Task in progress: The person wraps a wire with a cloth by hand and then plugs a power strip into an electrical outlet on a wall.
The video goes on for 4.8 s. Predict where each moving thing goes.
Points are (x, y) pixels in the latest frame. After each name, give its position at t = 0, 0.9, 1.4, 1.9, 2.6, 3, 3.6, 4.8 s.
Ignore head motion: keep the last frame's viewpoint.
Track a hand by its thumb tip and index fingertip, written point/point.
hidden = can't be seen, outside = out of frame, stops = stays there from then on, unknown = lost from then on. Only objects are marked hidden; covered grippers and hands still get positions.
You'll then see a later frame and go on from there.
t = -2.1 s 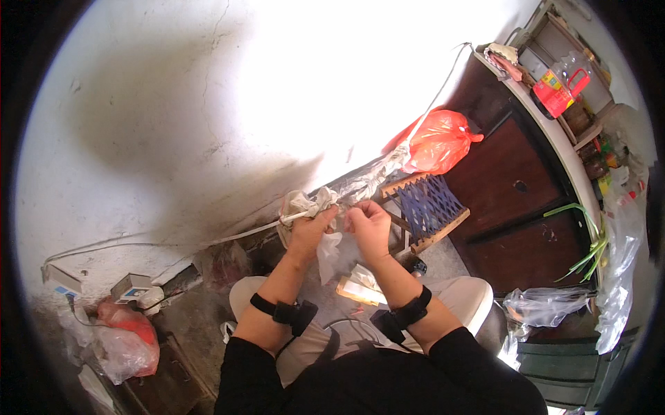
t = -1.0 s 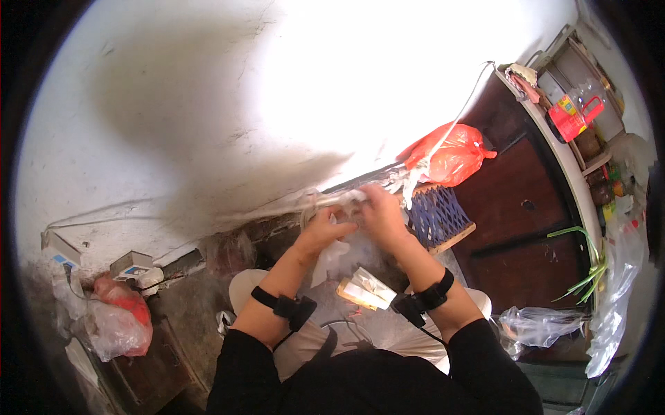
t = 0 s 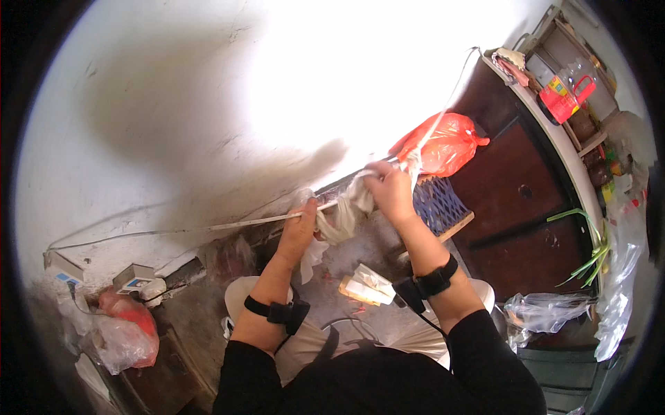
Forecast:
white power cable: (322, 206) (315, 214) (303, 209) (315, 210) (316, 210) (317, 213) (322, 213) (324, 206)
white wet wipe: (312, 257) (304, 263) (309, 261) (313, 260) (313, 260) (321, 256) (322, 258) (329, 250)
thin red string tie: hidden hidden (341, 202) (382, 212) (361, 210) (351, 218) (368, 212) (359, 211)
left hand: (312, 198)/(328, 213) (336, 216)/(333, 194) (316, 201)/(329, 205) (330, 209)/(330, 214) (330, 210)/(333, 207) (339, 217)/(340, 205) (343, 218)/(345, 213) (338, 207)/(338, 207)
right hand: (368, 178)/(370, 169) (334, 206)/(341, 199) (344, 214)/(338, 212) (405, 215)/(400, 219) (367, 216)/(363, 212) (354, 223)/(351, 221) (385, 215)/(388, 211) (371, 214)/(372, 205)

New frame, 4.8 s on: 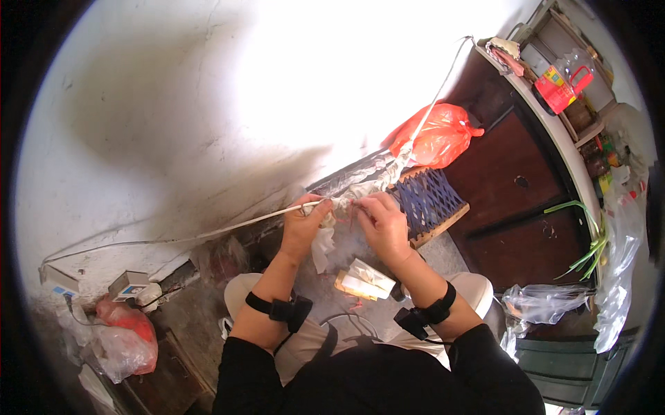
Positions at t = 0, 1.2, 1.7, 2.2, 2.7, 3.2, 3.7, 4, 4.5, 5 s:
white power cable: (315, 203) (316, 237) (307, 250) (308, 252) (309, 252) (309, 256) (314, 252) (310, 257) (313, 254) (310, 261)
long beige cloth strip: (355, 193) (345, 210) (344, 215) (338, 218) (334, 223) (338, 222) (343, 218) (336, 232) (338, 227) (334, 234)
white wet wipe: (322, 249) (313, 259) (305, 268) (312, 272) (305, 269) (309, 272) (314, 270) (312, 272) (314, 269) (305, 267)
thin red string tie: (351, 207) (351, 221) (366, 209) (352, 214) (351, 210) (349, 206) (350, 201) (349, 203) (348, 207) (348, 215)
left hand: (330, 205)/(330, 204) (325, 210)/(332, 206) (340, 226)/(343, 222) (337, 226)/(343, 217) (343, 227)/(346, 217) (342, 229)/(346, 221) (349, 226)/(350, 209) (350, 232)/(352, 214) (347, 224)/(349, 209) (344, 230)/(339, 221)
right hand: (364, 211)/(365, 201) (356, 228)/(355, 224) (365, 219)/(364, 216) (355, 216)/(354, 216) (343, 205)/(343, 203) (370, 210)/(374, 197) (363, 204)/(367, 202) (336, 198)/(342, 196) (360, 218)/(360, 211) (351, 218)/(354, 216)

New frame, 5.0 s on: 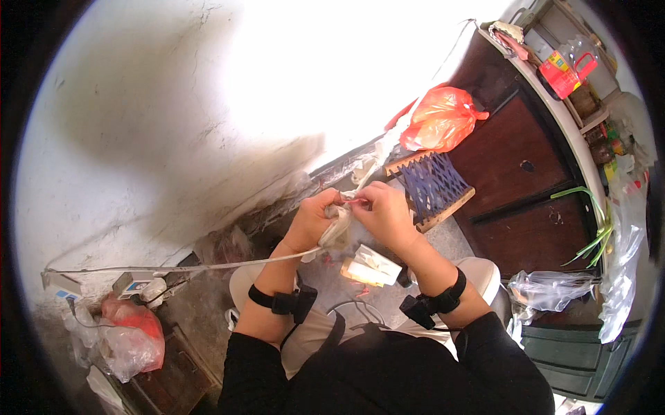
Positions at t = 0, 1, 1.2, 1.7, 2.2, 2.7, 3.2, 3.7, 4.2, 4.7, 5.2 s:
white power cable: (316, 249) (317, 236) (318, 237) (314, 243) (319, 238) (327, 234) (317, 238) (320, 233) (321, 233) (305, 225) (301, 229)
long beige cloth strip: (340, 220) (343, 212) (342, 214) (339, 214) (346, 214) (366, 212) (359, 201) (365, 210) (373, 193) (343, 194) (336, 191)
white wet wipe: (311, 255) (325, 255) (324, 256) (322, 259) (316, 257) (297, 234) (316, 235) (333, 237) (316, 245) (302, 251) (297, 242)
thin red string tie: (353, 200) (358, 195) (356, 195) (353, 200) (371, 197) (402, 197) (366, 186) (379, 191) (394, 199) hidden hidden
left hand: (350, 216)/(344, 207) (349, 203)/(350, 194) (348, 206)/(350, 195) (347, 209)/(347, 198) (349, 222)/(353, 198) (301, 201)/(304, 182) (364, 197)/(370, 186) (370, 204)/(371, 200) (369, 215)/(368, 196) (322, 182)/(329, 192) (304, 181)/(308, 183)
right hand: (356, 203)/(359, 201) (369, 207)/(370, 201) (365, 203)/(366, 197) (356, 205)/(359, 202) (370, 207)/(364, 207) (403, 203)/(409, 200) (372, 195)/(378, 187) (378, 202)/(385, 193) (406, 192)/(408, 192) (372, 270)/(376, 265) (316, 233)/(314, 222)

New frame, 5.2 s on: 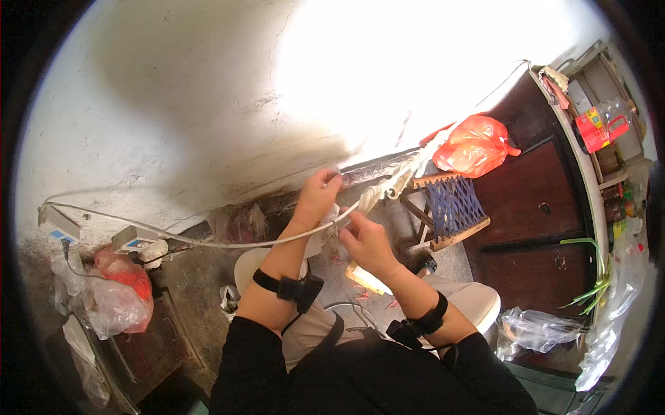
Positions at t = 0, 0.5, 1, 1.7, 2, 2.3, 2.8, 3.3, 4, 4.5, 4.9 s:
white power cable: (327, 224) (341, 232) (341, 218) (341, 211) (311, 164) (339, 191) (350, 240) (374, 223) (353, 196) (364, 210) (359, 214)
long beige cloth strip: (370, 195) (378, 212) (376, 205) (378, 201) (354, 158) (377, 181) (409, 202) (427, 192) (397, 188) (394, 212) (388, 210)
white wet wipe: (320, 237) (308, 264) (309, 258) (316, 249) (316, 217) (326, 233) (331, 260) (353, 248) (343, 243) (340, 248) (338, 250)
left hand: (340, 178)/(342, 181) (338, 238)/(348, 228) (340, 221)/(343, 213) (343, 220)/(343, 216) (304, 171)/(317, 166) (340, 195)/(341, 183) (358, 242)/(364, 238) (378, 225)/(380, 220) (372, 201)/(376, 194) (367, 213)/(373, 206) (366, 220)/(372, 205)
right hand: (343, 231)/(342, 221) (351, 236)/(352, 237) (349, 230)/(356, 221) (352, 225)/(355, 220) (334, 204)/(345, 182) (351, 200)/(357, 188) (370, 249)/(371, 236) (386, 233)/(394, 219) (383, 214)/(385, 210) (362, 241)/(368, 239) (363, 241)/(366, 237)

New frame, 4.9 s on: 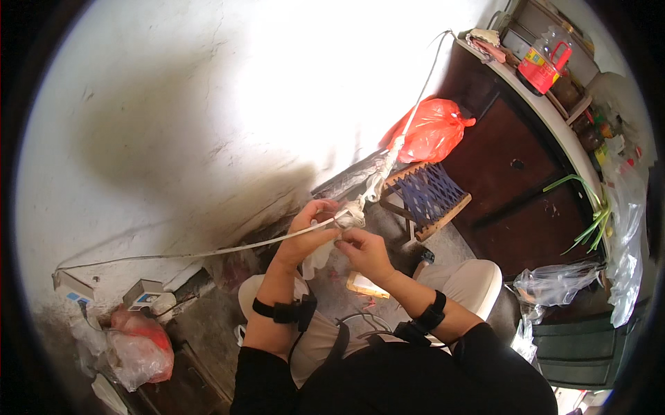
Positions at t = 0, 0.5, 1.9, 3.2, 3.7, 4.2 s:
white power cable: (326, 222) (326, 221) (312, 218) (314, 220) (319, 222) (314, 231)
long beige cloth strip: (353, 212) (349, 212) (337, 216) (336, 208) (335, 210) (336, 219)
left hand: (334, 226)/(336, 211) (335, 228)/(338, 217) (324, 216)/(331, 218) (328, 215)/(336, 222) (332, 216)/(332, 223) (330, 223)/(334, 225)
right hand: (339, 246)/(341, 242) (353, 232)/(362, 207) (339, 216)/(341, 211) (342, 219)/(343, 214) (348, 216)/(353, 218) (336, 250)/(339, 239)

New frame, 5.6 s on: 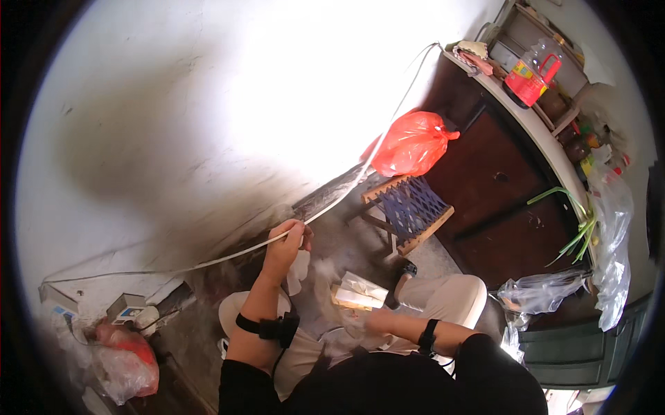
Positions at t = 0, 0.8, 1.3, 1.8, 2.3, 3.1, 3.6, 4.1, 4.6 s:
white power cable: (301, 225) (293, 218) (304, 214) (308, 227) (313, 233) (278, 219) (274, 214) (292, 213) (315, 200)
long beige cloth strip: (343, 316) (356, 306) (356, 306) (356, 306) (356, 306) (356, 306) (356, 306) (357, 316) (352, 259)
white wet wipe: (298, 270) (302, 261) (304, 268) (299, 278) (297, 275) (293, 270) (294, 255) (310, 243) (322, 232)
white wet wipe: hidden (316, 253) (334, 239) (327, 217) (346, 187) (350, 232) hidden hidden hidden
left hand: (303, 225)/(311, 234) (292, 214)/(306, 221) (296, 215)/(309, 222) (308, 225)/(315, 235) (307, 237)/(308, 245) (275, 220)/(290, 227) (269, 212)/(284, 220) (282, 209)/(298, 219) (313, 199)/(319, 194)
right hand: (364, 327)/(366, 323) (326, 251)/(322, 245) (355, 227)/(353, 226) (327, 218)/(323, 220) (349, 182)/(340, 185) (363, 221)/(347, 219) (315, 251)/(309, 249) (375, 302)/(374, 297) (363, 251)/(363, 248)

